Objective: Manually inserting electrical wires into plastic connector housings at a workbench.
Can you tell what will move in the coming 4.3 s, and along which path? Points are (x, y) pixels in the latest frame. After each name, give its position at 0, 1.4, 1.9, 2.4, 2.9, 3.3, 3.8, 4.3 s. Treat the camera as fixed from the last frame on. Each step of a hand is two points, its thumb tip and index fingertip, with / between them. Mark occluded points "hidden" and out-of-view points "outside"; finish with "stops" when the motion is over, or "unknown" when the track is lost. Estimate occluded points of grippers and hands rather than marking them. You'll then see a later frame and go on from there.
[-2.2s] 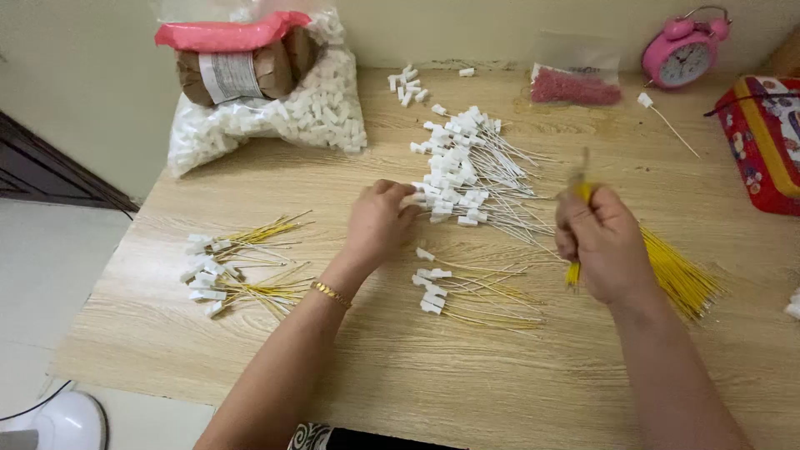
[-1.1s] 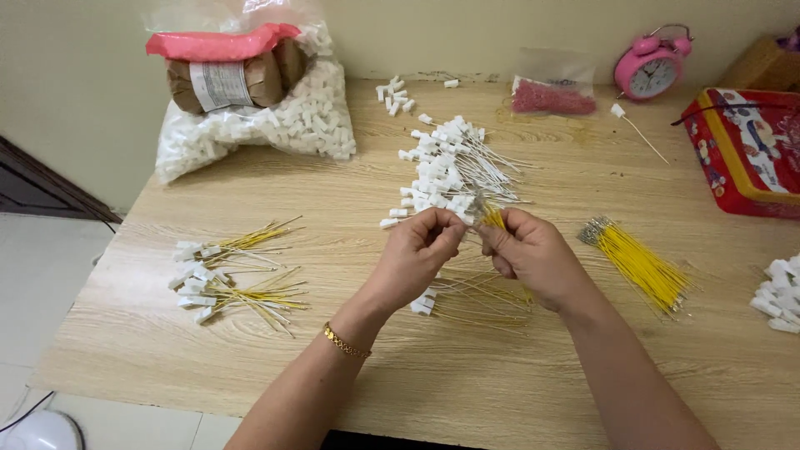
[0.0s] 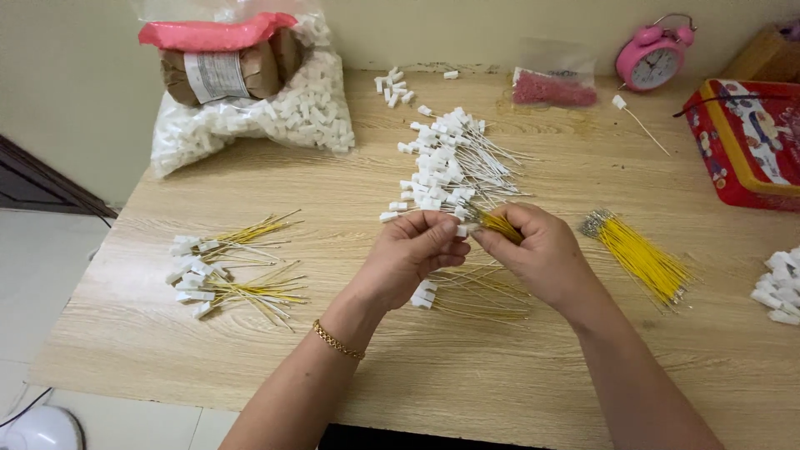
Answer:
small bundle of yellow wires: (498, 225) (540, 191) (558, 192) (541, 215) (496, 231) (480, 236) (489, 229) (466, 247)
white connector with wire lead: hidden hidden (462, 213) (464, 210) (451, 226) (450, 231) (457, 232) (445, 252)
left hand: (449, 222)/(453, 222) (448, 238)/(444, 229) (464, 222)/(463, 204) (470, 223)/(469, 205) (442, 223)/(444, 209) (444, 229)/(447, 214) (454, 230)/(452, 220) (443, 251)/(439, 246)
right hand: (480, 241)/(485, 240) (527, 196)/(512, 208) (539, 195)/(546, 193) (518, 218)/(522, 220) (473, 243)/(481, 245) (476, 248)/(468, 244) (480, 241)/(481, 240) (460, 259)/(460, 259)

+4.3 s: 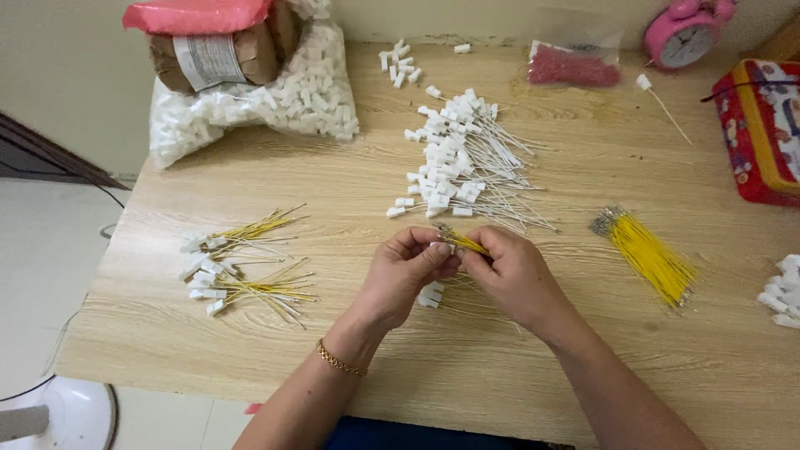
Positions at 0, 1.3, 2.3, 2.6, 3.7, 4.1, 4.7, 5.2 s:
small bundle of yellow wires: (469, 244) (516, 213) (507, 219) (503, 223) (538, 201) (562, 189) (518, 202) (505, 206)
white connector with wire lead: hidden (454, 214) (448, 224) (450, 226) (438, 259) hidden hidden hidden
white connector with wire lead: hidden hidden hidden hidden hidden (471, 181) (474, 204) (460, 214)
left hand: (445, 246)/(440, 240) (446, 217)/(454, 205) (434, 207)/(447, 215) (435, 208)/(449, 217) (446, 251)/(446, 246) (469, 196)/(471, 183) (472, 208)/(473, 197) (451, 208)/(455, 194)
right hand: (461, 257)/(462, 255) (492, 231)/(493, 222) (479, 231)/(483, 235) (478, 234)/(484, 234) (528, 210)/(518, 211) (548, 190)/(547, 193) (494, 216)/(501, 214) (483, 222)/(484, 217)

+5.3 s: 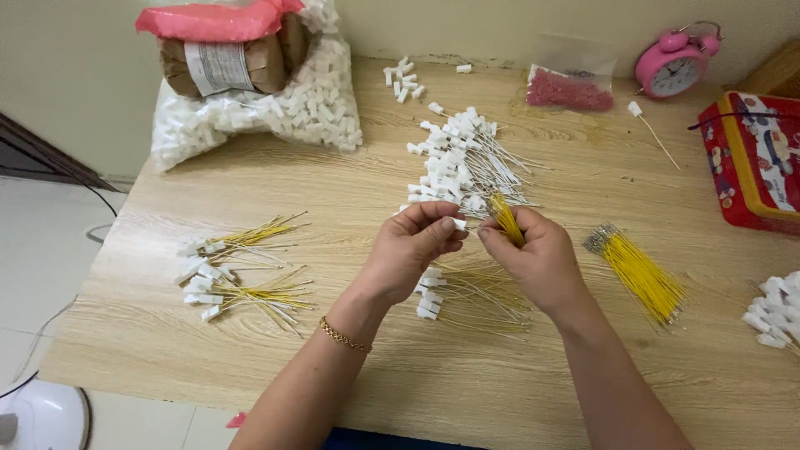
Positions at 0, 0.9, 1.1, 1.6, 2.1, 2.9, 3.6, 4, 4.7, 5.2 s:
small bundle of yellow wires: (506, 220) (511, 223) (505, 228) (495, 231) (575, 192) (565, 207) (550, 210) (508, 222) (504, 219) (489, 223)
white connector with wire lead: (459, 225) (459, 225) (465, 231) (467, 236) (436, 258) hidden hidden hidden hidden hidden
white connector with wire lead: hidden hidden hidden hidden hidden hidden (474, 199) (460, 224) (465, 225) (467, 233)
left hand: (451, 222)/(454, 208) (448, 223)/(451, 210) (456, 228)/(459, 217) (458, 235)/(460, 224) (438, 268)/(436, 259) (485, 199)/(481, 201) (477, 212)/(487, 193) (456, 231)/(458, 212) (457, 226)/(462, 212) (461, 232)/(465, 220)
right hand: (482, 236)/(485, 229) (487, 238)/(493, 232) (485, 239)/(492, 237) (479, 245)/(491, 256) (558, 196)/(544, 204) (539, 211)/(544, 209) (529, 220)/(528, 220) (496, 238)/(496, 235) (495, 233)/(490, 233) (481, 240)/(482, 239)

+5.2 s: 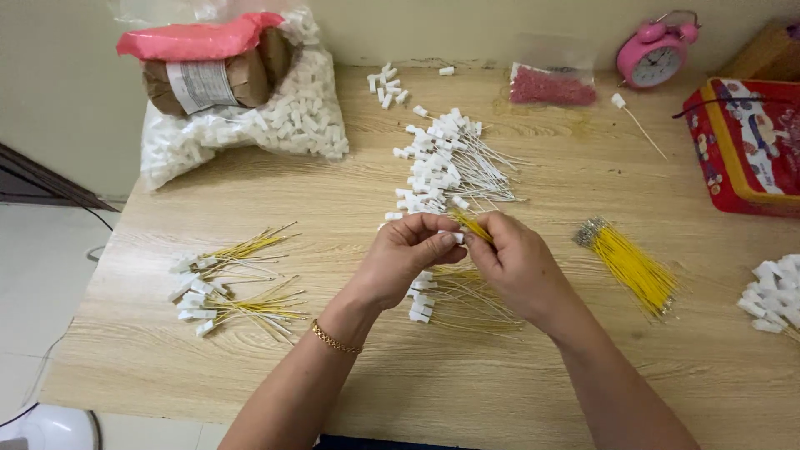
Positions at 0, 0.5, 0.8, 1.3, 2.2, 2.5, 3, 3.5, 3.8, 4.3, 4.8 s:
small bundle of yellow wires: (475, 226) (574, 185) (542, 207) (513, 210) (484, 219) (475, 229) (525, 202) (527, 213) (521, 212) (509, 218) (486, 223)
white connector with wire lead: hidden hidden hidden (453, 215) (445, 229) (450, 233) (440, 255) stops
white connector with wire lead: hidden hidden hidden hidden hidden hidden hidden hidden hidden (447, 188) (465, 222)
left hand: (449, 236)/(453, 225) (437, 253)/(441, 242) (460, 206)/(461, 207) (453, 225)/(454, 209) (440, 235)/(441, 217) (444, 239)/(445, 220) (428, 263)/(434, 246) (433, 198)/(441, 191) (432, 193)/(437, 191) (449, 198)/(459, 182) (455, 224)/(462, 225)
right hand: (468, 244)/(470, 242) (563, 185)/(546, 188) (524, 212)/(529, 214) (495, 221)/(493, 231) (473, 237)/(475, 241) (465, 242)/(467, 247) (514, 207)/(501, 217) (504, 220)/(510, 224) (491, 224)/(502, 224) (494, 214)/(493, 230) (475, 234)/(473, 243)

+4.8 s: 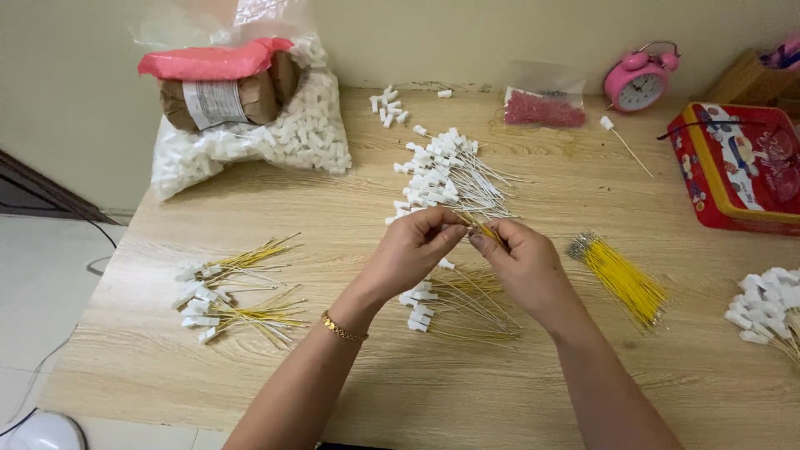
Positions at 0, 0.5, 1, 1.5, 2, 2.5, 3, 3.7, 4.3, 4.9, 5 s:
small bundle of yellow wires: (488, 231) (491, 233) (500, 230) (499, 230) (497, 233) (490, 240) (471, 255) (520, 226) (484, 237) stops
white connector with wire lead: (468, 230) (467, 235) (456, 232) (455, 229) (456, 233) (457, 238) (452, 258) (440, 276) stops
white connector with wire lead: hidden hidden hidden hidden hidden hidden hidden hidden (395, 221) (427, 249) (433, 248)
left hand: (458, 231)/(464, 233) (456, 235)/(464, 234) (443, 223)/(451, 222) (445, 229)/(455, 215) (438, 225)/(455, 225) (444, 230)/(455, 224) (440, 255)/(446, 250) (436, 268)/(441, 265) (398, 232)/(399, 220) (430, 233)/(435, 231) (434, 236)/(439, 236)
right hand: (477, 241)/(474, 250) (473, 244)/(474, 244) (479, 243)/(481, 235) (480, 240)/(484, 236) (475, 242)/(478, 237) (475, 247)/(475, 247) (464, 268)/(466, 268) (510, 225)/(509, 230) (470, 242)/(472, 246) (474, 250)/(475, 251) (473, 247)/(472, 253)

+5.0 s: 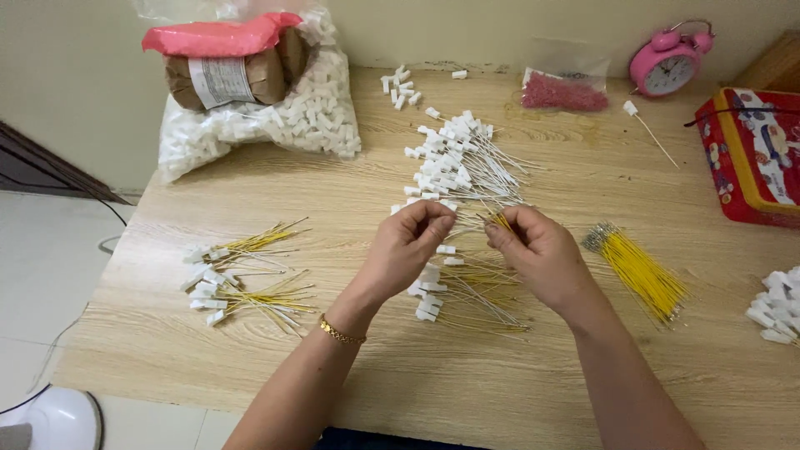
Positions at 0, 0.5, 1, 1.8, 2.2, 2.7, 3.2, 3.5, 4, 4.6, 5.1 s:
small bundle of yellow wires: (504, 224) (506, 225) (498, 234) (484, 244) (491, 240) (514, 221) (509, 225) (502, 231) (505, 229) (493, 232) (491, 232)
white connector with wire lead: (448, 233) (452, 229) (461, 234) (457, 251) (450, 256) (456, 250) stops
white connector with wire lead: hidden hidden hidden hidden hidden hidden (436, 226) (458, 228) (446, 219) (447, 227) (453, 231)
left hand: (450, 220)/(456, 220) (453, 226)/(456, 215) (457, 232)/(462, 223) (453, 249)/(455, 241) (453, 266)/(453, 254) (438, 244)/(437, 235) (428, 238)/(436, 220) (457, 241)/(461, 232) (447, 226)/(452, 210) (440, 225)/(436, 204) (448, 233)/(447, 216)
right hand: (491, 232)/(490, 238) (481, 239)/(482, 234) (477, 248)/(477, 241) (469, 255)/(478, 264) (485, 252)/(485, 265) (505, 230)/(506, 228) (498, 233)/(494, 237) (486, 241)/(483, 242) (483, 233)/(480, 230) (473, 240)/(478, 243) (480, 242)/(482, 239)

